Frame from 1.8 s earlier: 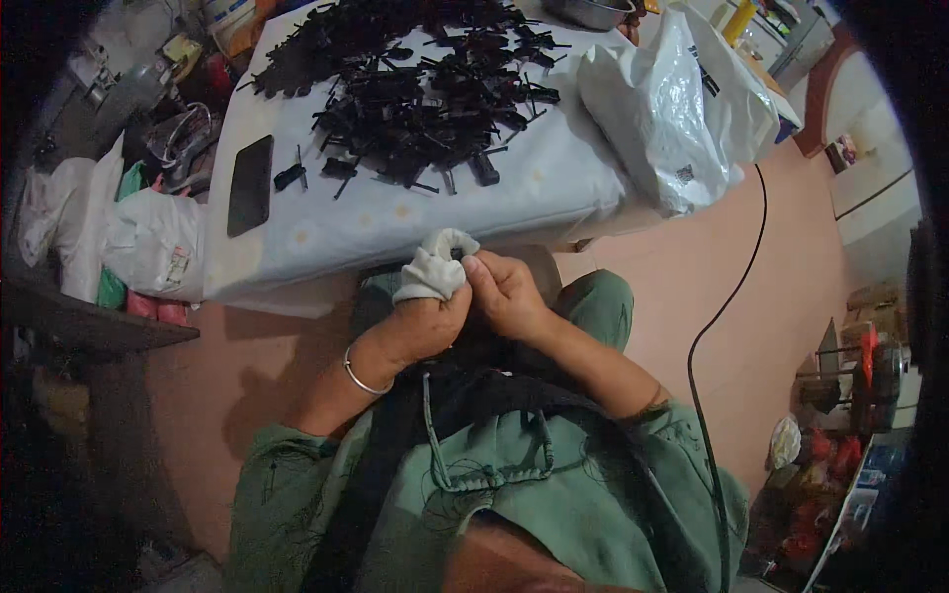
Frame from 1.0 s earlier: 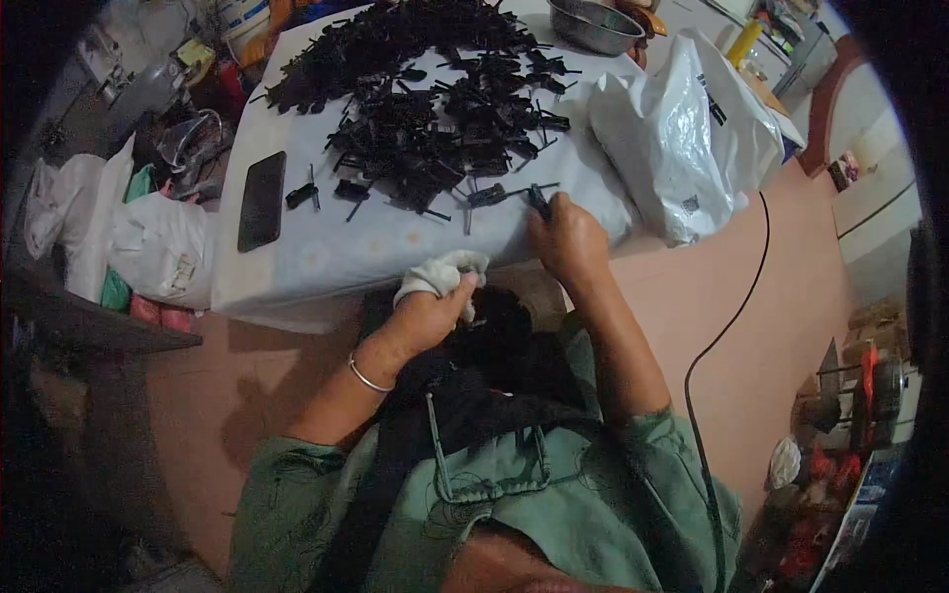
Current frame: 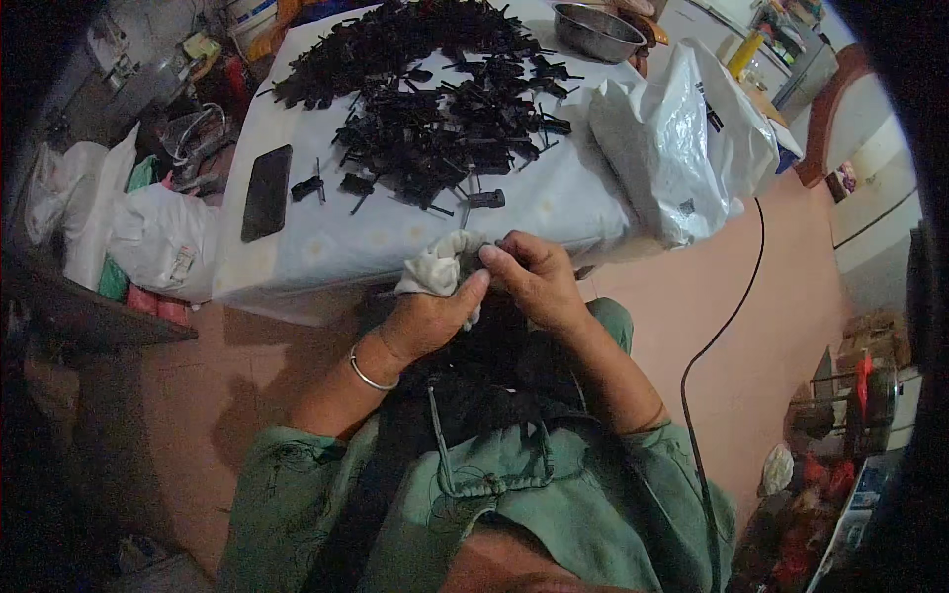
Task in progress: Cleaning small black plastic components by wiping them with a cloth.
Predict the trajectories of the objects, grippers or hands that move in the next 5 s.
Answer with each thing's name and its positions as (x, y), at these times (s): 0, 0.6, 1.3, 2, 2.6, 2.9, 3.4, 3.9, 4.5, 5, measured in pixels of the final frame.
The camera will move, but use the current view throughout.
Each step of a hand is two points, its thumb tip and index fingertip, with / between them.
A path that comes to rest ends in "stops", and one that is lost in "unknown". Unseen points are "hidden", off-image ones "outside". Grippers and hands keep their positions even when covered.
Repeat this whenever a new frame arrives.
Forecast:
white wiping cloth: (439, 267) (430, 277) (423, 259) (435, 272) (443, 292) (442, 288) (431, 285) (429, 298) (431, 299) (423, 289)
small black plastic component: (479, 258) (471, 262) (449, 249) (468, 267) hidden hidden hidden hidden hidden hidden
small black plastic component: (485, 199) (485, 199) (485, 199) (485, 199) (485, 199) (493, 206) (475, 288) (470, 293) (470, 291) (460, 284)
left hand: (480, 274)/(482, 248) (470, 276)/(472, 257) (453, 260)/(462, 240) (467, 282)/(476, 262) (479, 295)/(482, 280) (473, 291)/(481, 279) (464, 283)/(470, 268) (464, 309)/(463, 283) (470, 307)/(467, 284) (462, 296)/(457, 270)
right hand: (488, 251)/(498, 267) (483, 264)/(476, 284) (491, 280)/(488, 273) (481, 278)/(486, 291) (491, 264)/(495, 274) (508, 221)/(509, 196) (483, 318)/(481, 291) (482, 297)/(490, 312) (477, 297)/(467, 317) (475, 305)/(471, 306)

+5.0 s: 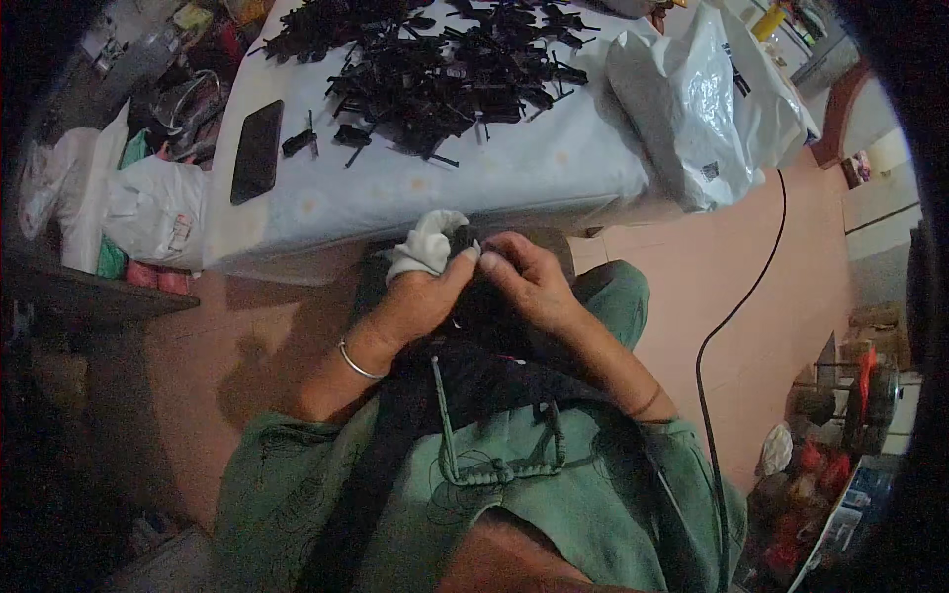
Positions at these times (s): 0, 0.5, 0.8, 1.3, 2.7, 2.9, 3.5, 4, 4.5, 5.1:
white wiping cloth: (424, 246) (447, 262) (446, 271) (434, 264) (417, 237) (423, 247) (428, 246) (436, 251) (433, 250) (433, 242)
small black plastic component: (464, 240) (478, 261) (479, 259) (464, 255) hidden hidden hidden hidden hidden hidden
small black plastic component: hidden hidden hidden hidden (465, 227) (470, 231) (463, 236) (471, 248) (465, 247) hidden
left hand: (467, 253)/(462, 225) (470, 284)/(491, 250) (478, 288)/(492, 259) (468, 271)/(478, 251) (465, 247)/(466, 222) (466, 248)/(466, 213) (463, 250)/(469, 216) (473, 269)/(486, 235) (466, 262)/(477, 246) (469, 245)/(480, 206)
right hand: (481, 262)/(476, 264) (481, 272)/(487, 253) (480, 252)/(497, 253) (469, 266)/(473, 281) (476, 234)/(487, 248) (473, 240)/(476, 259) (480, 265)/(485, 254) (485, 257)/(500, 258) (477, 258)/(473, 277) (524, 250)/(538, 269)

